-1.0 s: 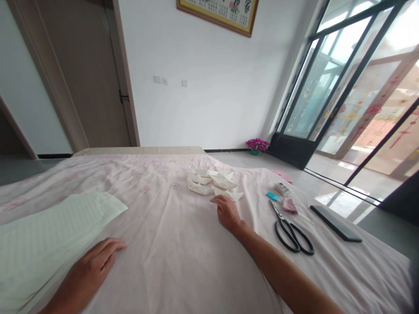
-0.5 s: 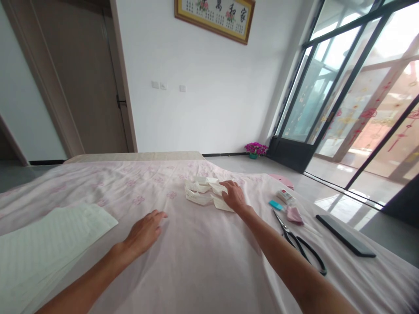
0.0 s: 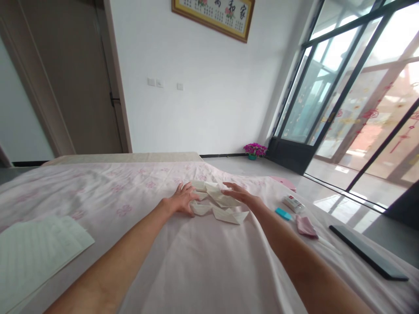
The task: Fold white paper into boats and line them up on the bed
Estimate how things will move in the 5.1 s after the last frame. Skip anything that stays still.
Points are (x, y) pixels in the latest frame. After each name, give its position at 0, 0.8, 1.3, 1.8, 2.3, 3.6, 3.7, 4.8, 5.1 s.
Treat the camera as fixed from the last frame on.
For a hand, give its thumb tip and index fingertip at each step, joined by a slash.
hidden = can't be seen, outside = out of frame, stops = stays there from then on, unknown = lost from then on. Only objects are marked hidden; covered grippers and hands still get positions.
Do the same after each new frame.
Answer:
white paper boat: (230, 215) (188, 251) (191, 246) (191, 246) (191, 246) (188, 236) (204, 211) (219, 196) (219, 197)
white paper boat: (213, 187) (213, 187) (199, 186) (193, 193) stops
white paper boat: (223, 200) (165, 230) (160, 227) stops
white paper boat: (202, 208) (131, 230) (120, 230) stops
left hand: (192, 217)/(199, 200) (122, 227)/(136, 220) (154, 244)/(169, 237) (152, 251)/(167, 246) (147, 251)/(163, 245) (164, 249)/(171, 234) (161, 250)/(169, 233) (163, 257)/(174, 255) (163, 257)/(173, 258)
right hand: (223, 192)/(224, 183) (174, 212)/(171, 209) (206, 188)/(204, 183) (204, 197)/(199, 194) (211, 196)/(204, 187) (215, 227)/(213, 230) (225, 210)/(224, 213) (236, 196)/(234, 197) (238, 197)/(233, 194)

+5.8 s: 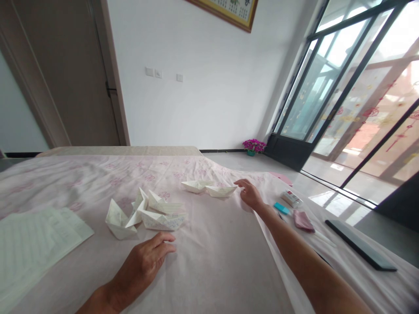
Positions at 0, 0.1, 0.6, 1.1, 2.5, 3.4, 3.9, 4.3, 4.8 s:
white paper boat: (162, 222) (162, 222) (163, 221) (175, 209) (172, 234) (177, 193) (181, 186) (152, 226) (151, 217)
left hand: (165, 250)/(175, 253) (164, 250)/(174, 253) (145, 243)/(154, 248) (143, 240)/(153, 242) (162, 248)/(168, 246) (172, 269)/(179, 271) (169, 260)/(178, 258) (163, 236)/(150, 210) (141, 229)/(150, 222)
right hand: (245, 193)/(235, 184) (245, 190)/(236, 180) (184, 219)/(182, 215) (198, 208)/(196, 210) (198, 233)/(194, 232) (195, 194)/(192, 195) (197, 190)/(194, 190) (168, 226)/(164, 227) (179, 211)/(171, 203)

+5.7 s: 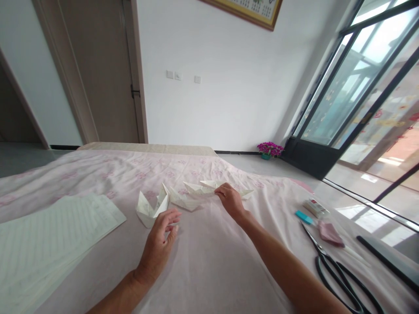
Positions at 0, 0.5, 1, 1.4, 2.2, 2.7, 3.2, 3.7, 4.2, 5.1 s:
white paper boat: (186, 201) (186, 201) (186, 201) (186, 201) (186, 201) (186, 201) (181, 203) (222, 218) (235, 205) (224, 200)
left hand: (176, 225)/(180, 215) (176, 228)/(184, 226) (177, 229)/(185, 228) (177, 229)/(186, 229) (178, 229)/(186, 230) (178, 230)/(186, 232) stops
right hand: (218, 192)/(214, 194) (214, 192)/(211, 193) (213, 191)/(211, 193) (213, 190)/(211, 192) (213, 191)/(212, 192) (217, 191)/(210, 188) (197, 205)/(196, 206) (238, 218)/(236, 221) (245, 209)/(244, 211) (235, 203)/(236, 205)

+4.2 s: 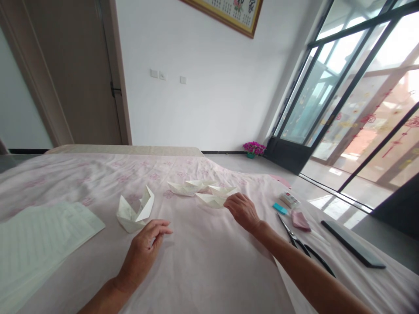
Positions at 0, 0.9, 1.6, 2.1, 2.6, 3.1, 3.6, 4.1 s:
white paper boat: (213, 201) (205, 198) (204, 198) (199, 198) stops
white paper boat: (130, 218) (130, 218) (130, 218) (127, 209) (138, 217) (157, 220) (161, 217) (180, 245)
left hand: (162, 233)/(169, 234) (162, 233)/(169, 235) (162, 233)/(170, 235) (125, 223)/(141, 216) (121, 222)/(128, 222) (147, 233)/(150, 235) (145, 224)/(141, 207) (156, 226)/(168, 214)
right hand: (226, 205)/(226, 207) (218, 200)/(219, 202) (217, 201)/(217, 201) (210, 202)/(201, 201) (165, 229)/(153, 223) (164, 222)/(161, 215) (184, 214)/(181, 217) (182, 223)/(175, 224)

